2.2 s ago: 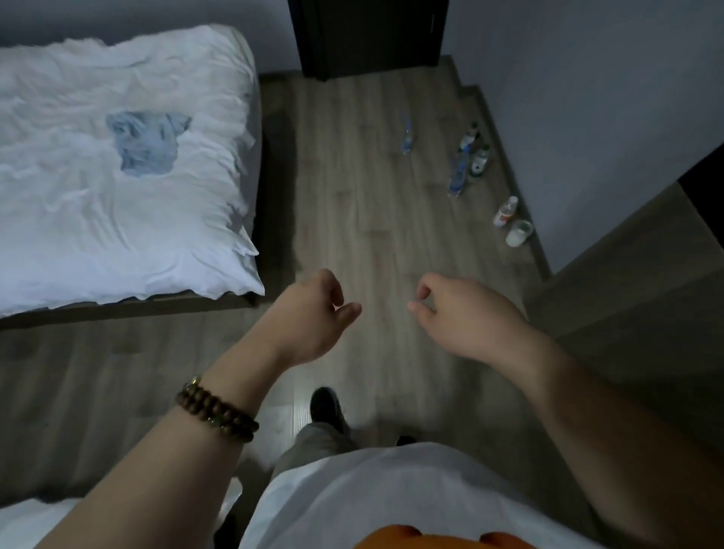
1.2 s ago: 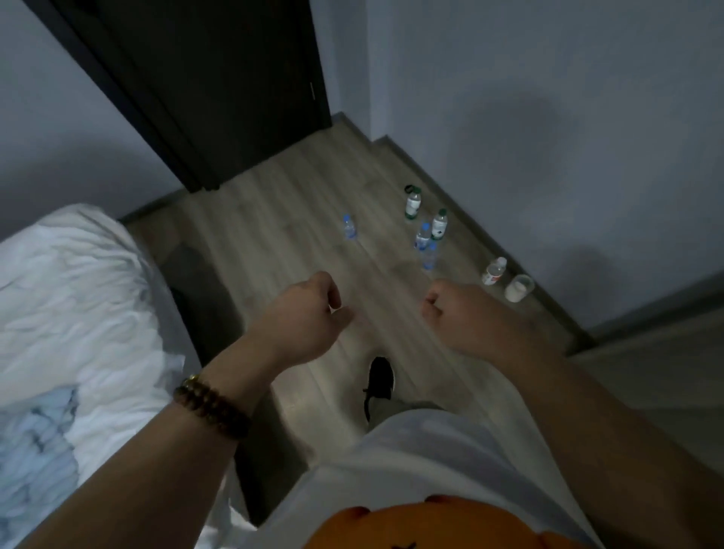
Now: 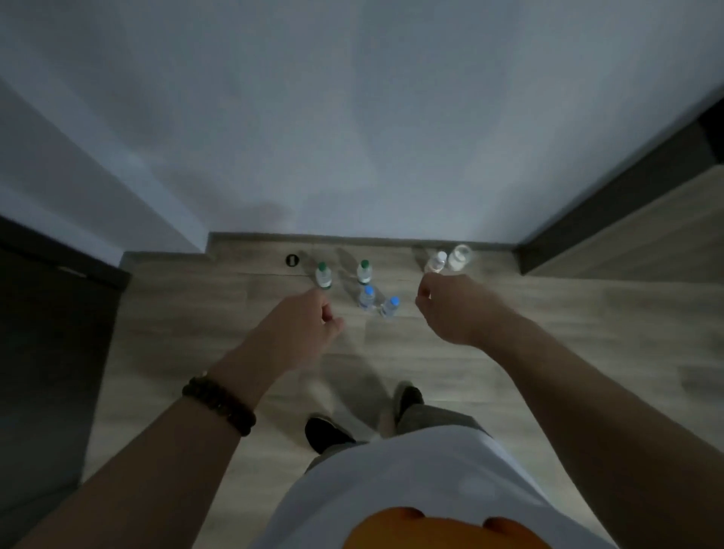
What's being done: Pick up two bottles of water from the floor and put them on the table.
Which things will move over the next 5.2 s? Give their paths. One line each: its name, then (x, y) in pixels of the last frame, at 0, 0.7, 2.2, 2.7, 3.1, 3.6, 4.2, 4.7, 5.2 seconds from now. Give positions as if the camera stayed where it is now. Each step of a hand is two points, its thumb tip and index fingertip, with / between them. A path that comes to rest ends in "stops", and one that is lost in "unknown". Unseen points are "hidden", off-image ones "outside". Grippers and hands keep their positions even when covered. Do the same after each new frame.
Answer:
green-capped water bottle: (324, 275) (324, 275) (326, 280) (326, 293) (304, 287) (285, 274) (368, 430) outside outside
blue-capped water bottle: (368, 297) (368, 297) (368, 297) (358, 296) (347, 302) (343, 317) (389, 515) outside outside
left hand: (341, 318)/(328, 321) (314, 268)/(303, 268) (324, 275)/(323, 270) (324, 288)/(322, 283) (303, 282)/(298, 274) (279, 274)/(275, 261) (373, 452)/(388, 441) outside outside
right hand: (418, 294)/(425, 297) (386, 249)/(386, 252) (369, 303)/(377, 288) (359, 296)/(364, 289) (346, 297)/(353, 294) (338, 314)/(350, 314) (402, 534)/outside outside outside

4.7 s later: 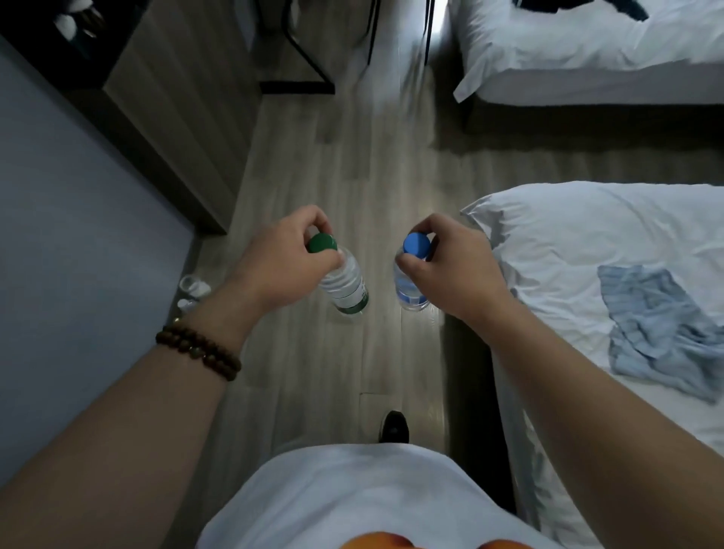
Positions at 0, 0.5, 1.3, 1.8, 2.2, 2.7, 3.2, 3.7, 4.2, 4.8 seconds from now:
green-capped water bottle: (342, 277) (342, 181) (325, 10) outside outside outside outside outside outside outside
blue-capped water bottle: (412, 275) (389, 170) (371, 5) outside outside outside outside outside outside outside
left hand: (341, 256)/(327, 242) (345, 152)/(342, 145) outside outside outside outside outside outside outside outside
right hand: (404, 252)/(413, 241) (389, 154)/(397, 148) (375, 1)/outside outside outside outside outside outside outside outside

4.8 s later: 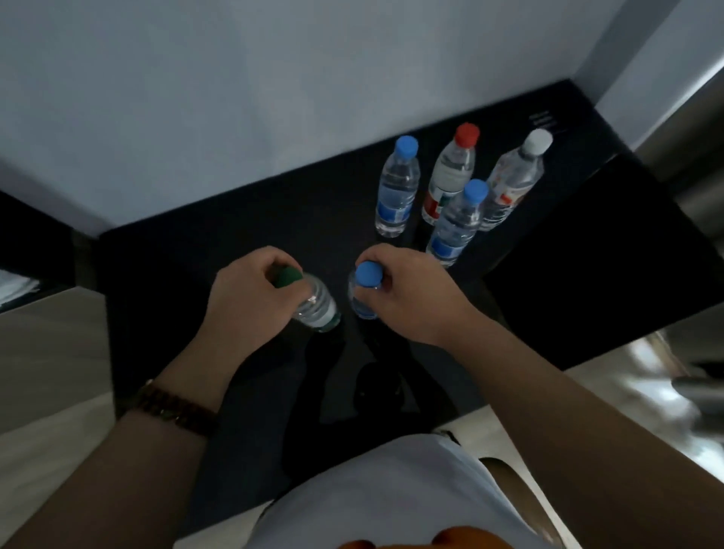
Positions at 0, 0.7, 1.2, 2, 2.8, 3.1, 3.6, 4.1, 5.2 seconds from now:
green-capped water bottle: (312, 301) (442, 261) (446, 246) (443, 247) (370, 309) hidden hidden hidden hidden
blue-capped water bottle: (365, 291) (531, 254) (529, 234) (536, 230) (444, 324) hidden hidden hidden hidden
left hand: (308, 285)/(302, 277) (432, 253)/(429, 238) (439, 240)/(431, 226) (437, 232)/(416, 207) (184, 448)/(177, 467) outside outside outside unknown
right hand: (358, 291)/(359, 270) (511, 251)/(517, 233) (514, 223)/(518, 211) (524, 203)/(542, 185) (241, 421)/(272, 414) outside outside outside outside

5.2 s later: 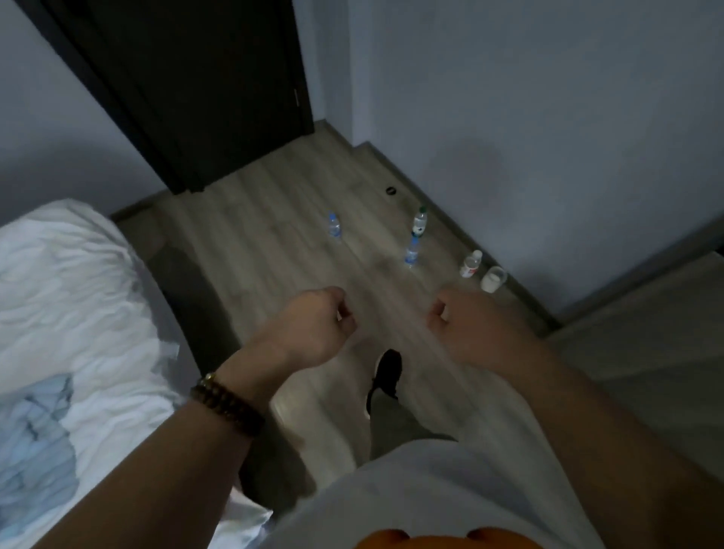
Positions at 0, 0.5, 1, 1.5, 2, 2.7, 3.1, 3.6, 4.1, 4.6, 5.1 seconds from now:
green-capped water bottle: (420, 222) (420, 222) (420, 222) (420, 222) (420, 222) (420, 222) (420, 222) (417, 226) (394, 218) (378, 144) (314, 85)
blue-capped water bottle: (413, 250) (413, 250) (413, 250) (413, 250) (413, 250) (413, 250) (413, 250) (411, 252) (403, 247) (359, 172) (287, 111)
left hand: (357, 313)/(347, 316) (366, 146)/(360, 147) (401, 103)/(395, 105) (375, 99)/(368, 98) (376, 109)/(371, 110) (394, 188)/(393, 187) (411, 211)/(421, 205) (419, 215)/(423, 213) (397, 207)/(398, 204) (372, 126)/(377, 122) (304, 51)/(311, 54)
right hand: (428, 312)/(436, 324) (423, 153)/(434, 162) (442, 128)/(446, 142) (401, 115)/(404, 127) (404, 133)/(406, 143) (397, 220)/(404, 226) (406, 241)/(420, 247) (411, 239)/(417, 242) (403, 232)/(408, 237) (362, 144)/(364, 149) (287, 64)/(284, 70)

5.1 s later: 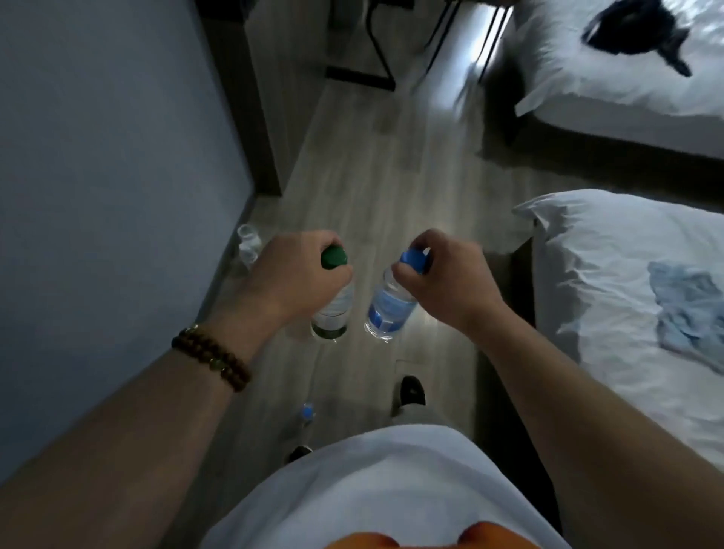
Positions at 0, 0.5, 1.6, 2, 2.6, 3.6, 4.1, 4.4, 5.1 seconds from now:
green-capped water bottle: (333, 299) (531, 226) (572, 98) (569, 27) outside outside outside outside outside
blue-capped water bottle: (395, 299) (574, 247) (604, 122) (606, 63) outside outside outside outside outside
left hand: (349, 267)/(342, 260) (548, 198)/(540, 195) (577, 95)/(574, 90) (577, 24)/(573, 21) outside outside outside outside outside
right hand: (393, 263)/(408, 252) (597, 214)/(603, 206) (623, 96)/(627, 93) (622, 31)/(626, 31) outside outside outside outside outside

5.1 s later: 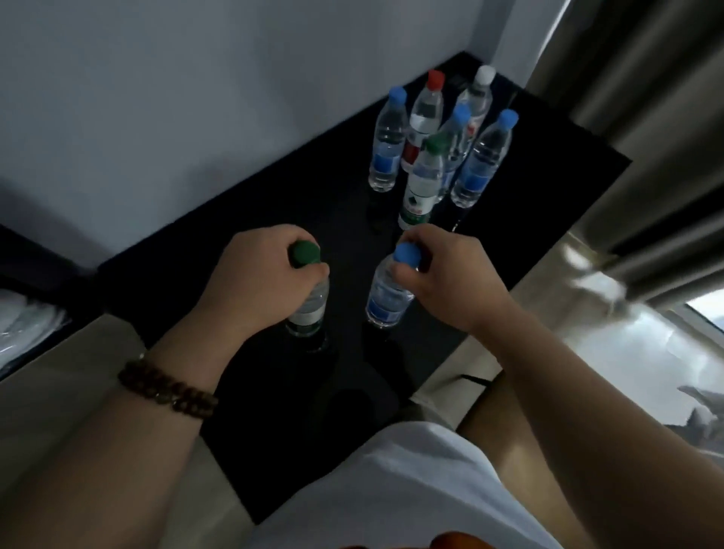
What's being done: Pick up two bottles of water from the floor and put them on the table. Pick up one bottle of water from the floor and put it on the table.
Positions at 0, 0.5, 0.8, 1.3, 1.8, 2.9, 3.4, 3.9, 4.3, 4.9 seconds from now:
green-capped water bottle: (307, 292) (354, 161) (379, 152) (385, 158) (382, 162) hidden hidden hidden hidden hidden
blue-capped water bottle: (391, 288) (398, 193) (411, 191) (412, 192) hidden hidden hidden hidden hidden hidden
left hand: (325, 266)/(320, 259) (340, 167)/(332, 161) (366, 159)/(357, 150) (371, 163)/(360, 154) (351, 217)/(316, 200) outside unknown
right hand: (392, 265)/(400, 250) (391, 188)/(391, 177) (407, 190)/(401, 180) (405, 191)/(404, 179) (383, 191)/(388, 173) outside unknown

